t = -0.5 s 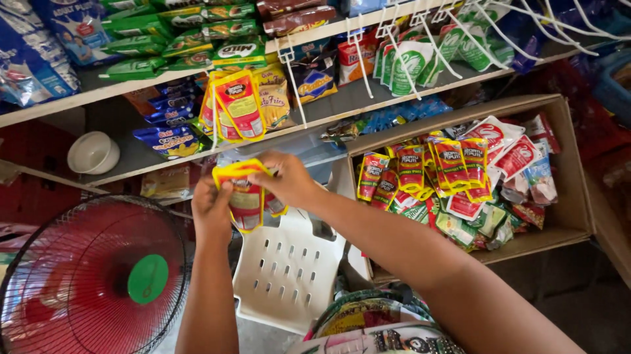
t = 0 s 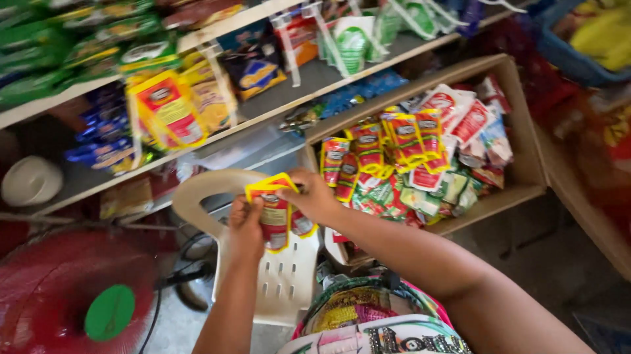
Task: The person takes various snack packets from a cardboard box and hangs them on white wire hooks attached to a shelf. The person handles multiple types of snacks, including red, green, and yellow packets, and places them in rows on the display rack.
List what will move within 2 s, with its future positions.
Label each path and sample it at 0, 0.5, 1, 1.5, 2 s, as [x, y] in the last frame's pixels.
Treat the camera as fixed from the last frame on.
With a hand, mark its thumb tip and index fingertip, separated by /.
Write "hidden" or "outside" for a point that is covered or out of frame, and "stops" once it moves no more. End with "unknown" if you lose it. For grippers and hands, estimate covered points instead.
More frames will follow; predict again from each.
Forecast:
bunch of red and yellow packets: [277, 210] [382, 169] [433, 130] stops
left hand: [258, 199]/[257, 199] [371, 150]/[368, 153] [423, 119]/[416, 108] [417, 156]/[414, 124] [413, 158]/[410, 125]
right hand: [278, 193]/[278, 184] [384, 182]/[393, 159] [435, 136]/[458, 120] [423, 145]/[424, 128] [429, 137]/[430, 126]

